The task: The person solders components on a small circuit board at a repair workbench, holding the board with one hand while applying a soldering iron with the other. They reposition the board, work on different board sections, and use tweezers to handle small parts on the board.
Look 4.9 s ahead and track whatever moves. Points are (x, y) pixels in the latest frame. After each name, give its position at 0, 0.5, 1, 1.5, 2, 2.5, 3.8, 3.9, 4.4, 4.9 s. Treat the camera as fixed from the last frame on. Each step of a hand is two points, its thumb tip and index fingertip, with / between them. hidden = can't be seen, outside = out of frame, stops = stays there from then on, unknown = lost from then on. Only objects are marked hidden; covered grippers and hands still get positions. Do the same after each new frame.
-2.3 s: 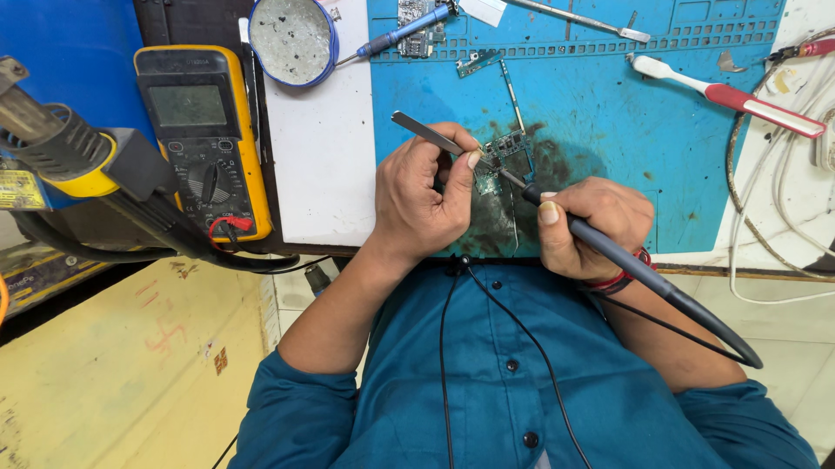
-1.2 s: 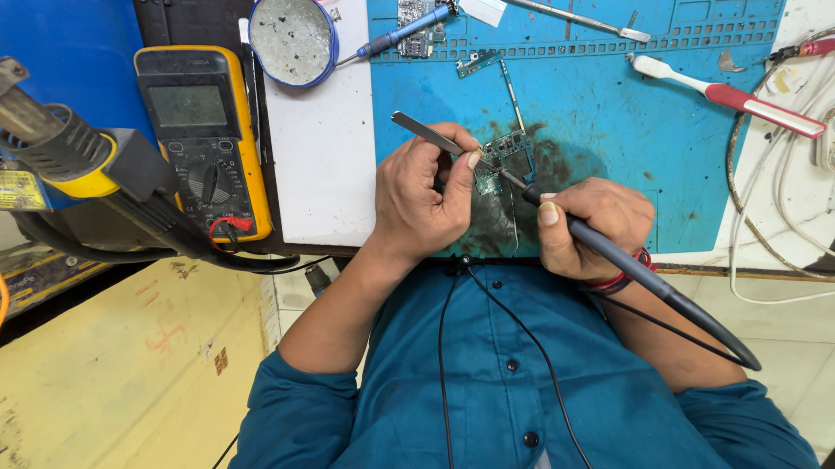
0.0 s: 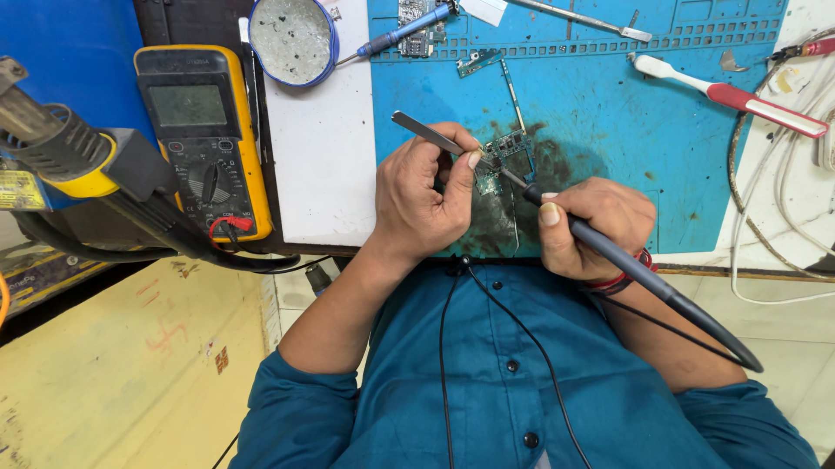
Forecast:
grey soldering iron: (595, 238) (595, 235) (597, 236) (594, 222) (584, 216) (586, 216) (588, 197) stops
metal tweezers: (436, 137) (438, 133) (436, 136) (430, 123) (422, 118) (425, 117) (425, 96) stops
small green circuit board with long thin arm: (506, 147) (507, 143) (505, 145) (501, 130) (495, 127) (498, 127) (498, 106) stops
left hand: (473, 153)/(467, 149) (473, 148)/(467, 147) (474, 150)/(467, 148) (468, 134)/(461, 132) (462, 131)/(455, 129) (465, 129)/(458, 127) (465, 110)/(458, 107) stops
right hand: (543, 197)/(557, 202) (545, 194)/(557, 199) (550, 197)/(567, 192) (542, 183)/(561, 182) (532, 175)/(552, 179) (532, 174)/(551, 178) (534, 156)/(553, 159) stops

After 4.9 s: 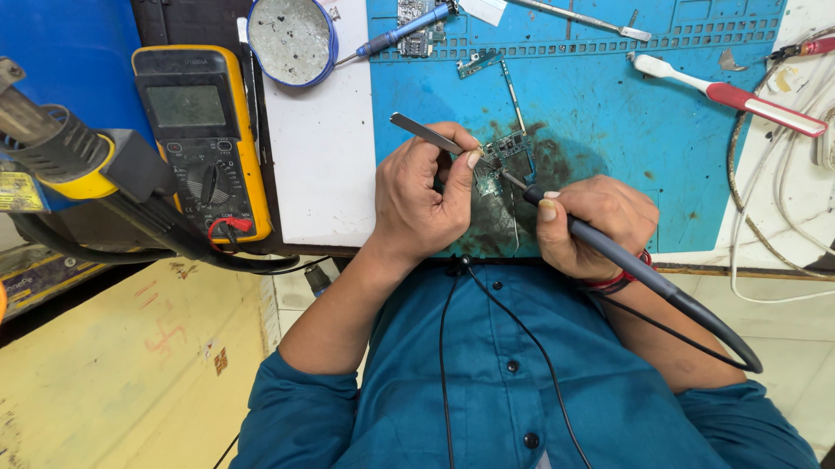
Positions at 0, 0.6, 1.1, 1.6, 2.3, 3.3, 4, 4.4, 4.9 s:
grey soldering iron: (595, 238) (593, 234) (590, 235) (592, 239) (587, 247) (588, 248) (588, 245) (587, 249) (585, 256)
metal tweezers: (436, 138) (435, 134) (431, 135) (434, 139) (431, 149) (431, 148) (431, 146) (431, 150) (431, 156)
small green circuit board with long thin arm: (506, 149) (506, 144) (502, 146) (505, 150) (500, 160) (501, 160) (501, 157) (503, 160) (501, 166)
left hand: (473, 151)/(466, 149) (472, 146)/(465, 144) (470, 148)/(463, 147) (473, 153)/(464, 152) (468, 161)/(461, 160) (468, 161)/(461, 160) (469, 159)/(463, 158) (470, 161)/(464, 160) (469, 170)/(462, 169)
right hand: (545, 193)/(565, 200) (541, 190)/(560, 196) (539, 191)/(559, 199) (543, 196)/(562, 202) (539, 203)/(556, 211) (539, 204)/(558, 211) (536, 202)/(555, 208) (537, 205)/(556, 210) (536, 211)/(556, 216)

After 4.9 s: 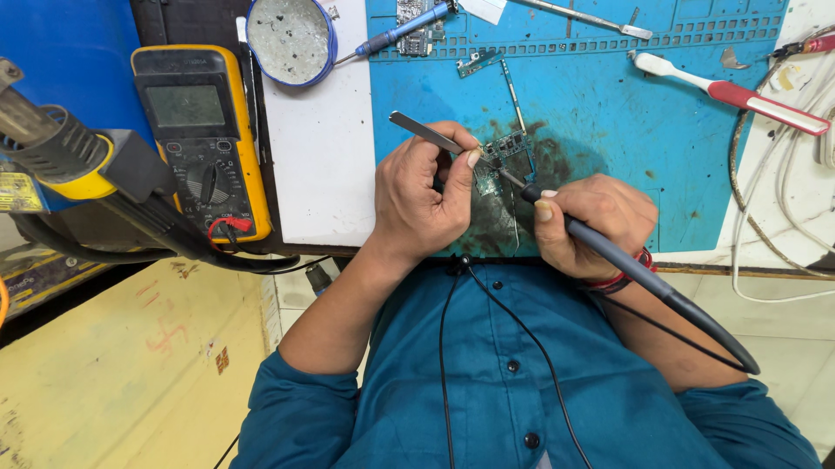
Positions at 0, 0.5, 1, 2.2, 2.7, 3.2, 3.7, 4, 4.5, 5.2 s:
grey soldering iron: (592, 238) (595, 240) (594, 245) (588, 258) (589, 261) (593, 263) (595, 257) (570, 239) (548, 227) (591, 276)
metal tweezers: (434, 137) (435, 138) (435, 144) (432, 156) (433, 160) (435, 160) (438, 154) (420, 158) (411, 181) (434, 179)
small green circuit board with long thin arm: (506, 147) (506, 149) (506, 156) (502, 169) (502, 173) (505, 173) (509, 168) (503, 177) (505, 185) (510, 183)
left hand: (473, 151)/(466, 150) (473, 153)/(466, 151) (474, 160)/(467, 158) (470, 172)/(463, 171) (470, 175)/(463, 174) (473, 176)/(467, 175) (477, 170)/(470, 169) (456, 170)/(452, 160) (447, 195)/(439, 183) (467, 186)/(462, 180)
right hand: (542, 193)/(562, 198) (543, 195)/(563, 202) (544, 201)/(563, 208) (540, 214)/(559, 221) (541, 216)/(561, 226) (544, 216)/(563, 226) (548, 212)/(567, 221) (531, 206)/(536, 195) (516, 203)/(538, 181) (546, 238)/(557, 235)

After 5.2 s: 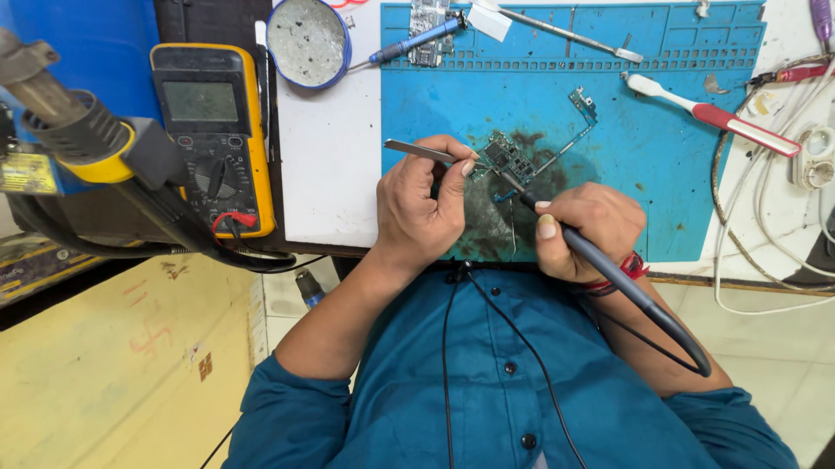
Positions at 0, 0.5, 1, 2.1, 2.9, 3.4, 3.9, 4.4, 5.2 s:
grey soldering iron: (586, 249) (581, 243) (588, 243) (601, 251) (595, 264) (592, 257) (593, 251) (597, 243) (598, 231)
metal tweezers: (434, 155) (436, 147) (443, 144) (441, 130) (467, 45) stops
left hand: (467, 158)/(463, 151) (468, 153)/(465, 146) (475, 151)/(472, 144) (440, 151)/(432, 125) (460, 453)/(481, 432) outside outside (519, 402)/(516, 359) (491, 169)/(503, 137)
right hand: (543, 212)/(554, 209) (536, 205)/(548, 203) (544, 203)/(558, 203) (555, 207)/(564, 209) (555, 226)/(558, 219) (550, 219)/(555, 213) (548, 213)/(554, 209) (550, 204)/(559, 201) (552, 191)/(564, 194)

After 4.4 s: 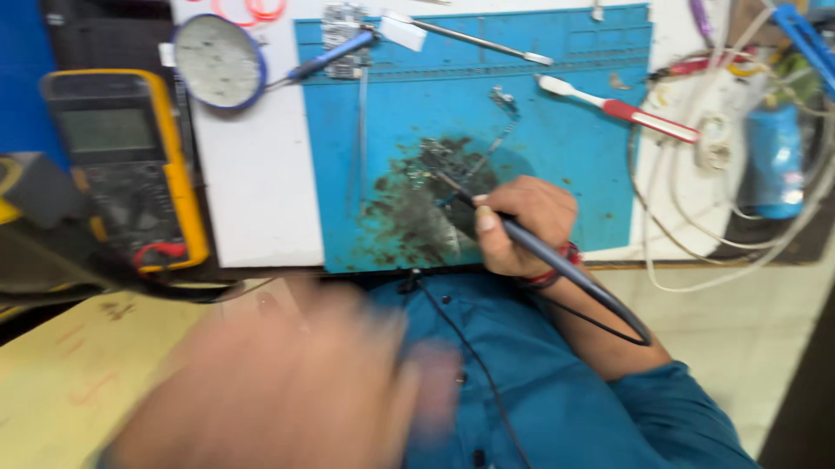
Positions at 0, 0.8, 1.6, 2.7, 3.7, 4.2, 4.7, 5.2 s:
grey soldering iron: (528, 241) (528, 230) (523, 232) (537, 204) (535, 218) (533, 218) (534, 224) (536, 228)
small green circuit board with long thin arm: (446, 162) (454, 156) (454, 156) (460, 148) (450, 135) (447, 138) (447, 142) (449, 145)
left hand: (439, 405)/(428, 364) (427, 178)/(434, 146) (430, 178)/(433, 148) (434, 191)/(433, 139) (435, 179)/(427, 141) (437, 180)/(435, 166) (437, 185)/(435, 169) (438, 188)/(436, 172)
right hand: (481, 208)/(490, 204) (483, 195)/(494, 197) (480, 198)/(491, 197) (494, 186)/(519, 162) (488, 180)/(497, 181) (488, 180)/(497, 181) (488, 185)/(499, 188) (489, 189)/(501, 192)

